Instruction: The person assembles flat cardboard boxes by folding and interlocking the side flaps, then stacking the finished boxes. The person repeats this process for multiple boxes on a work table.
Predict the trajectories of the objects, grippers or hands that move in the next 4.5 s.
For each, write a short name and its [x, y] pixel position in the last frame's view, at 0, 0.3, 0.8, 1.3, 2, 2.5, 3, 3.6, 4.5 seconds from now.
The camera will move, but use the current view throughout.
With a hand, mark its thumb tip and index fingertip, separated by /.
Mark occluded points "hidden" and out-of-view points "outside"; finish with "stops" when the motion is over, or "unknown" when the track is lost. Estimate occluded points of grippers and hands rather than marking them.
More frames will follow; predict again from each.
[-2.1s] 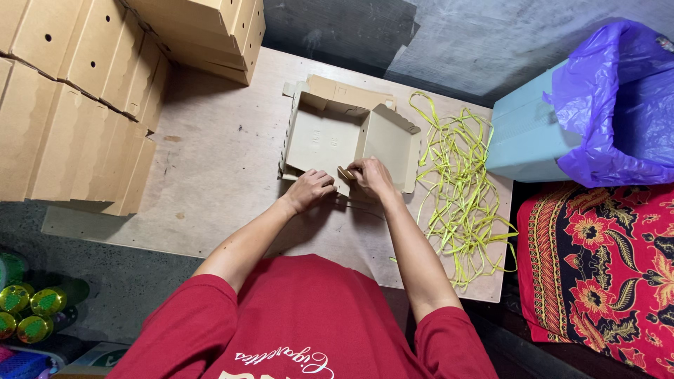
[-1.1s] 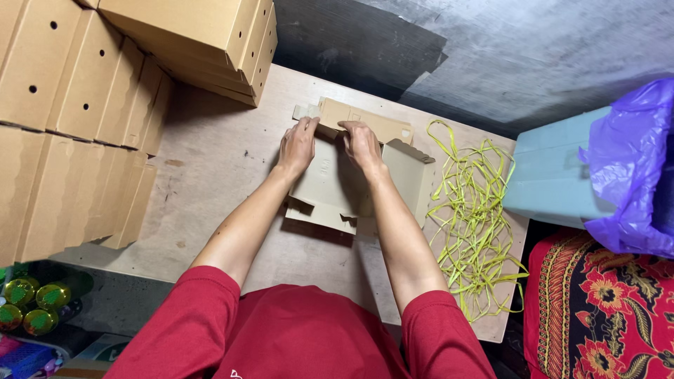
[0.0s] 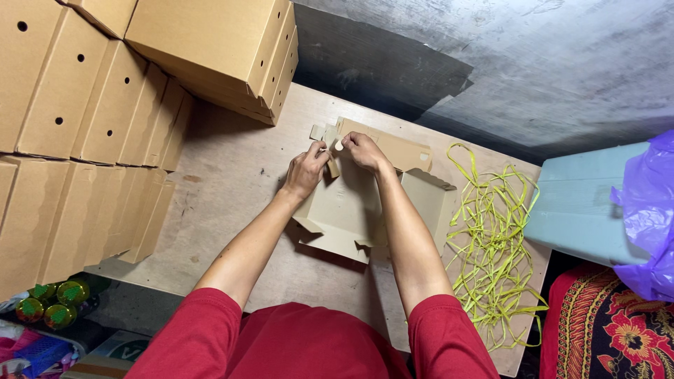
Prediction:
brown cardboard box: [369, 205] [373, 207] [369, 213] [373, 214] [375, 218] [377, 220] [408, 266] [400, 275] [387, 273]
left hand: [321, 157]/[327, 155] [324, 157]/[329, 147] [383, 176]/[389, 171] [391, 172]/[394, 170] [394, 162]/[395, 155] [432, 197]/[435, 185] [495, 252]/[494, 244] [492, 264]/[490, 255] [472, 249]/[470, 243]
right hand: [343, 140]/[344, 147] [367, 137]/[365, 133] [399, 186]/[401, 179] [398, 189]/[401, 181] [408, 195]/[414, 186] [461, 215]/[472, 202] [508, 276]/[514, 264] [500, 290]/[505, 280] [495, 278]/[498, 275]

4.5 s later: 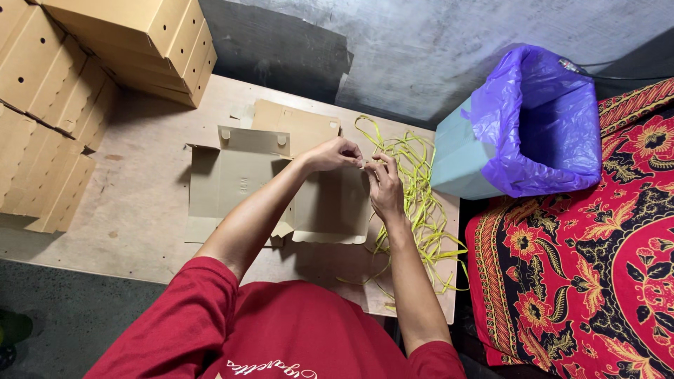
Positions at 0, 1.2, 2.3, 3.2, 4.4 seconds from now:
brown cardboard box: [286, 192] [292, 179] [291, 170] [281, 167] [295, 172]
left hand: [358, 166]/[358, 164] [352, 207]/[351, 195] [351, 195]/[349, 190] [346, 201]/[347, 197] [342, 203]/[344, 180]
right hand: [368, 169]/[368, 165] [379, 169]/[393, 148] [362, 185]/[363, 184] [360, 186]/[359, 187] [367, 170]/[371, 151]

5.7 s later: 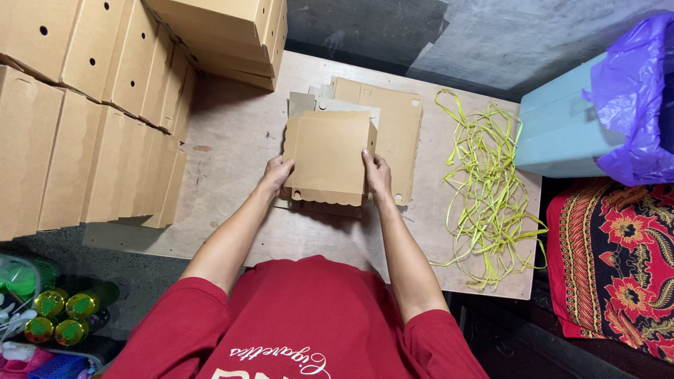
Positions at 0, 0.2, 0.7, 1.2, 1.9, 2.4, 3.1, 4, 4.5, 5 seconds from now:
brown cardboard box: [330, 156] [328, 160] [342, 161] [344, 156] [399, 127] [368, 145] [371, 103] stops
brown cardboard box: [211, 13] [211, 13] [211, 13] [211, 13] [211, 13] [211, 13] [211, 13] outside [362, 122] [362, 133]
left hand: [297, 157]/[298, 157] [290, 150]/[279, 150] [337, 123]/[323, 103] [383, 112]/[387, 95] [343, 122]/[344, 116] [339, 162]/[336, 134] [290, 94]/[267, 71] [197, 17]/[171, 22] [327, 144]/[311, 137] [341, 157]/[321, 142]
right hand: [364, 151]/[368, 154] [355, 160]/[376, 160] [375, 156]/[383, 143] [380, 156]/[387, 140] [442, 134]/[453, 122] [388, 165]/[408, 146] [346, 108]/[358, 90] [273, 27]/[281, 17] [380, 160]/[389, 152] [387, 167]/[401, 160]

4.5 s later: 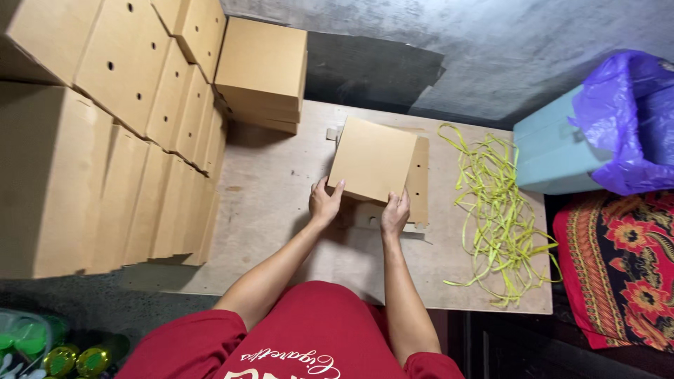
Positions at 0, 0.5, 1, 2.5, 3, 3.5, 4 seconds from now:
brown cardboard box: [373, 160] [376, 171] [394, 192] [389, 188] [388, 188] [389, 188] [396, 188]
left hand: [343, 182]/[327, 177] [359, 193]/[339, 180] [423, 240]/[425, 213] [375, 224]/[377, 221] [371, 228]/[378, 224] [376, 225]/[382, 221] [377, 234]/[382, 230]
right hand: [394, 193]/[400, 185] [400, 198]/[411, 191] [433, 183]/[455, 164] [389, 223]/[387, 218] [387, 220]/[387, 220] [388, 222]/[388, 218] [398, 217]/[397, 214]

